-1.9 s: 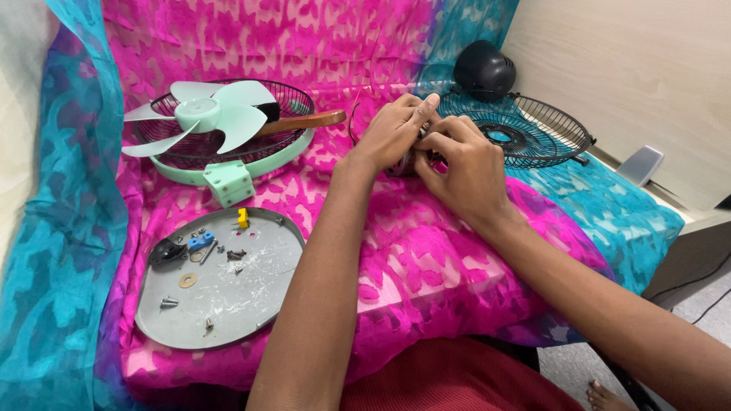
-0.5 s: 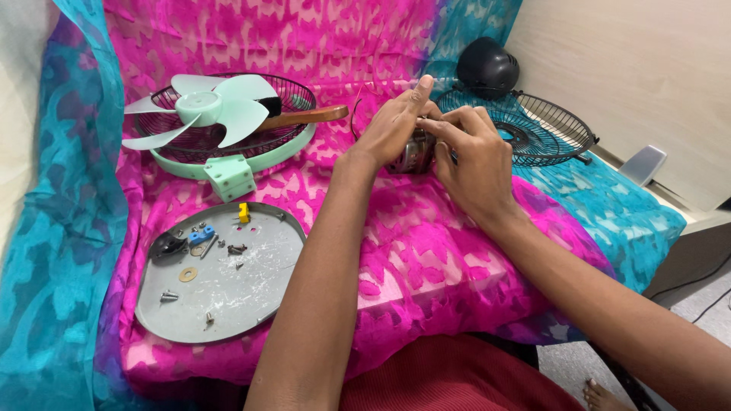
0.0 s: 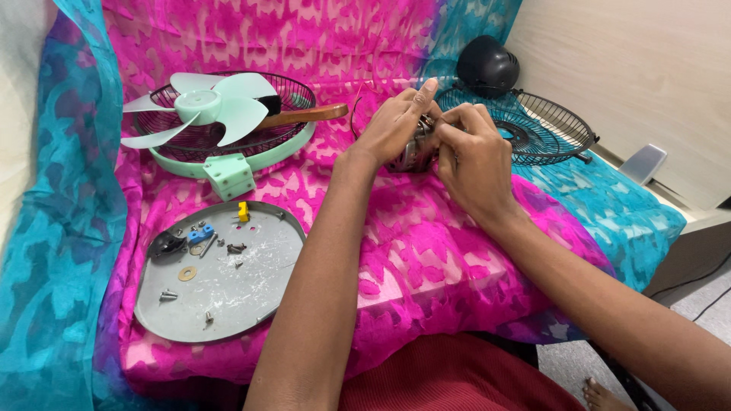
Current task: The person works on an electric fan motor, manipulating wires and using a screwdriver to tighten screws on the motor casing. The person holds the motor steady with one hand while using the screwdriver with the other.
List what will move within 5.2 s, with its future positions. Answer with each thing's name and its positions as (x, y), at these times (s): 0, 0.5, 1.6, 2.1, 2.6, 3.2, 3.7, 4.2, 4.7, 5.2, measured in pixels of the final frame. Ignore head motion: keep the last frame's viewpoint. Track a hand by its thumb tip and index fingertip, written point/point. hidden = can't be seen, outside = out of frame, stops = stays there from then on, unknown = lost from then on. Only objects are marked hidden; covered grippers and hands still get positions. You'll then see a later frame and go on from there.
right hand: (444, 138)/(435, 141) (444, 140)/(439, 142) (449, 141)/(431, 124) (448, 140)/(441, 143) (438, 145)/(431, 123) (439, 142)/(434, 129) (440, 140)/(426, 137) (446, 136)/(435, 138) (442, 140)/(436, 140) (436, 143)/(429, 130)

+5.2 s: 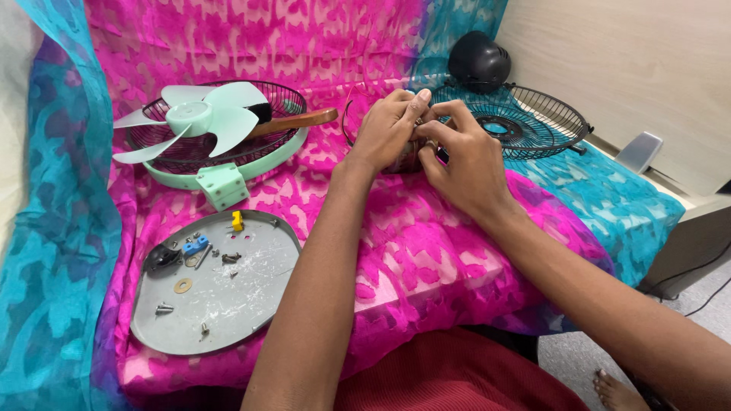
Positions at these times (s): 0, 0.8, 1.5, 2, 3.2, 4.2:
metal fan motor with wires: (409, 153) (411, 152) (407, 154) (408, 153) (404, 150) (414, 136)
left hand: (423, 95)/(427, 118) (427, 101)/(428, 111) (428, 99)/(427, 110) (426, 99)/(430, 113) (418, 95)/(422, 113) (408, 92)/(381, 106)
right hand: (425, 146)/(417, 132) (426, 143)/(421, 140) (415, 146)/(423, 136) (419, 142)/(421, 127) (409, 155)/(415, 123) (399, 166)/(407, 108)

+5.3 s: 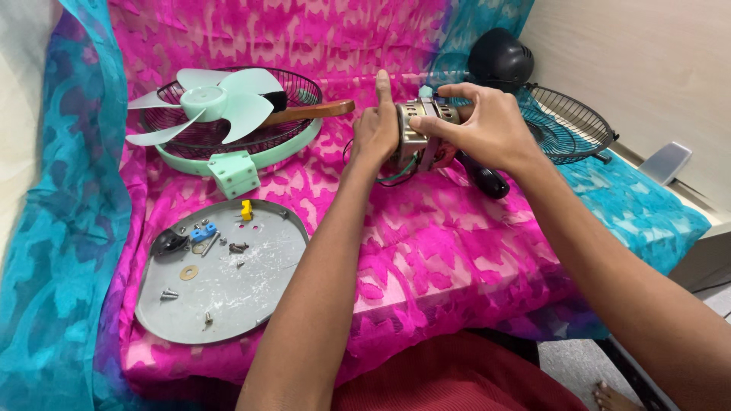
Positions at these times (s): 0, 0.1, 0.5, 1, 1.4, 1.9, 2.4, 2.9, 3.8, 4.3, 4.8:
metal fan motor with wires: (425, 137) (424, 142) (427, 146) (424, 158) (395, 155) (395, 155) (395, 155) (395, 155) (395, 155) (424, 150) (426, 148)
long thin metal bolt: (211, 245) (211, 245) (211, 245) (211, 245) (211, 245) (254, 210) (297, 174) (338, 139) (412, 142) (448, 143) (437, 143)
left hand: (380, 74)/(391, 120) (378, 80)/(388, 124) (389, 79)/(389, 120) (436, 95)/(401, 90) (282, 107)/(279, 121) (158, 204)/(156, 216) (154, 207)/(146, 223) (346, 168)/(339, 149) (377, 163)/(373, 153) (416, 141)/(413, 131) (414, 146)/(412, 135)
right hand: (420, 125)/(444, 91) (422, 122)/(448, 88) (428, 115)/(448, 92) (408, 104)/(426, 111) (290, 144)/(281, 117) (205, 251)/(186, 243) (206, 243)/(203, 239) (342, 149)/(343, 144) (402, 142)/(396, 146) (464, 145)/(465, 136) (447, 143)/(447, 129)

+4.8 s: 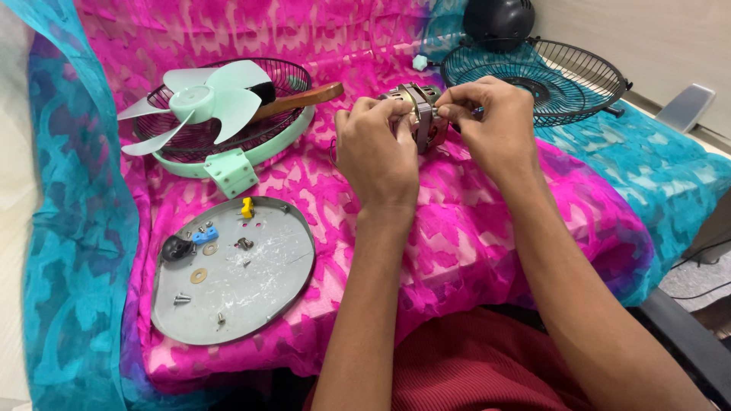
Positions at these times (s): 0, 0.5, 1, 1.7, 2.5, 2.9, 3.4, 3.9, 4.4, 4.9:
long thin metal bolt: (435, 111) (432, 111) (430, 112) (419, 111) (414, 114) (413, 117) (415, 116) (414, 112) stops
left hand: (409, 117)/(406, 105) (403, 114)/(401, 103) (400, 116)/(396, 106) (400, 115)/(399, 100) (405, 125)/(390, 113) (406, 128)/(395, 114) (405, 127)/(397, 118) stops
right hand: (445, 109)/(443, 95) (443, 105)/(442, 89) (437, 106)/(442, 93) (435, 108)/(434, 94) (436, 109)/(432, 95) (435, 111)/(432, 97) (435, 110)/(433, 97) (430, 109)/(433, 98) stops

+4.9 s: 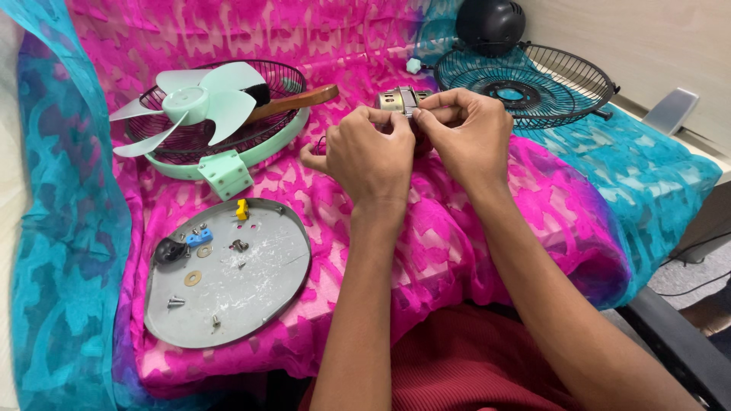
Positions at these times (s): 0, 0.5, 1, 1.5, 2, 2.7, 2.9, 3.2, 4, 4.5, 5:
long thin metal bolt: (409, 115) (406, 116) (404, 116) (401, 117) (396, 115) stops
left hand: (395, 117)/(390, 126) (391, 113)/(386, 130) (390, 112)/(380, 124) (384, 113)/(377, 119) (383, 122)/(385, 104) (387, 128)/(383, 113) (385, 126)/(382, 109) (388, 132)/(381, 103) (391, 131)/(384, 109) (390, 132)/(383, 110) (385, 127)/(381, 106)

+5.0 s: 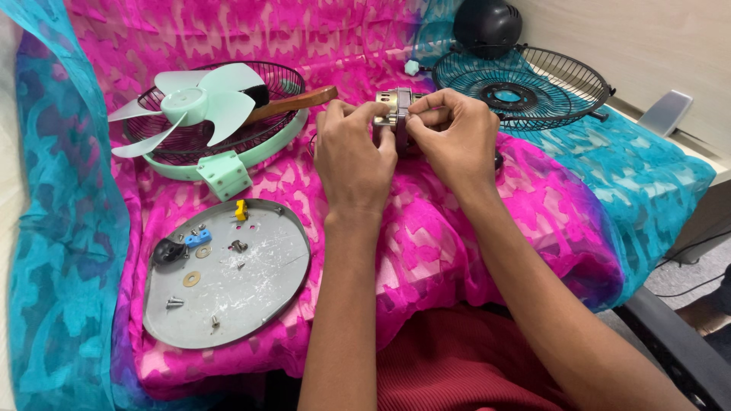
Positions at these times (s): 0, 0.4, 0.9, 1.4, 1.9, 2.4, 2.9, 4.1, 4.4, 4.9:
metal fan motor with wires: (396, 118) (397, 117) (398, 119) (398, 118) (398, 119) (406, 123) (413, 126) stops
left hand: (384, 127)/(380, 106) (380, 129)/(384, 110) (385, 132)/(389, 105) (385, 134)/(387, 108) (384, 130)/(385, 113) (397, 153)/(382, 98) (424, 53)/(428, 54) (428, 53)/(429, 88) stops
right hand: (415, 117)/(415, 108) (415, 118)/(417, 108) (414, 118)/(416, 109) (416, 118)/(416, 109) (416, 118)/(416, 109) (438, 107)/(443, 99) (453, 113)/(443, 94) (446, 120)/(439, 105) (451, 123)/(440, 102) (448, 126)/(433, 100)

